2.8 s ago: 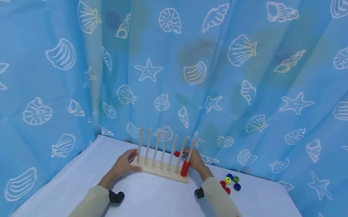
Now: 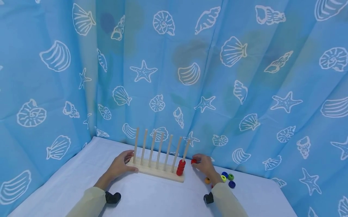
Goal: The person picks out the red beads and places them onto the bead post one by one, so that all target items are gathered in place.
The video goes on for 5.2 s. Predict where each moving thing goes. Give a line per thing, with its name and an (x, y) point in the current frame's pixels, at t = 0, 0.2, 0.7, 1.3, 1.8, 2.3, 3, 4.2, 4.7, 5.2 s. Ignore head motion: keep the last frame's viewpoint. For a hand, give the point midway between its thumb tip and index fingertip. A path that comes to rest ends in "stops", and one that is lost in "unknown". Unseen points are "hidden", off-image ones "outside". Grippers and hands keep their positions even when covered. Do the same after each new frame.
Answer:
red bead: (194, 162) (195, 158) (197, 144) (197, 131) (192, 135) (191, 138) (190, 137) (184, 156) (183, 159) (183, 160)
right hand: (194, 159) (195, 156) (198, 144) (197, 131) (194, 134) (192, 137) (192, 136) (186, 153) (186, 156) (186, 157)

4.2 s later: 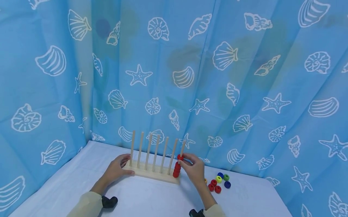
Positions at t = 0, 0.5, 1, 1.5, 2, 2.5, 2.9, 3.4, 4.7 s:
red bead: (214, 183) (214, 183) (214, 183) (214, 183) (214, 183) (214, 183) (214, 183) (213, 182) (209, 166)
right hand: (182, 155) (182, 158) (182, 158) (182, 159) (200, 163) (211, 172) (212, 176) (213, 179) (209, 164)

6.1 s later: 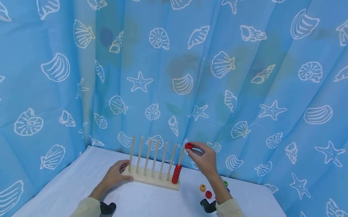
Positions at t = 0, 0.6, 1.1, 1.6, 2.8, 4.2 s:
red bead: (189, 146) (184, 144) (183, 150) (181, 158) (180, 164) (179, 163)
right hand: (190, 145) (186, 143) (184, 148) (182, 155) (181, 161) (217, 181)

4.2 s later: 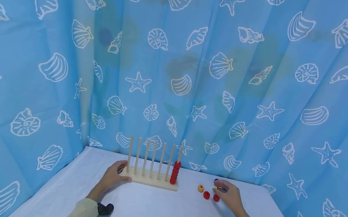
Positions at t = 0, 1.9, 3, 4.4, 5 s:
red bead: (216, 198) (215, 190) (207, 168) (188, 147) (183, 145)
right hand: (215, 182) (214, 186) (206, 166) (188, 146) (184, 143)

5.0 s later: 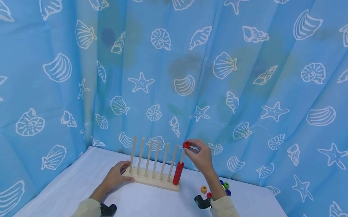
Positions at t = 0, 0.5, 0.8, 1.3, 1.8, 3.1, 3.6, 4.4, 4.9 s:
red bead: (186, 145) (185, 148) (184, 154) (183, 159) stops
right hand: (187, 144) (186, 146) (185, 151) (184, 155) (183, 157) (195, 166) (209, 178) (211, 192) (210, 192)

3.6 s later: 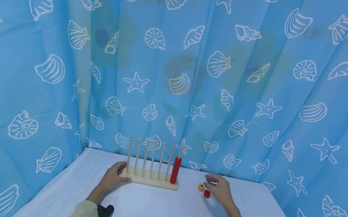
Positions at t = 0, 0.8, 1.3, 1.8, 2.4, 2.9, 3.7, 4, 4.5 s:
red bead: (207, 193) (207, 193) (207, 193) (207, 193) (207, 193) (206, 184) (199, 156) (193, 152) (186, 147)
right hand: (206, 176) (208, 189) (207, 190) (208, 190) (207, 190) (206, 180) (200, 155) (195, 150) (188, 144)

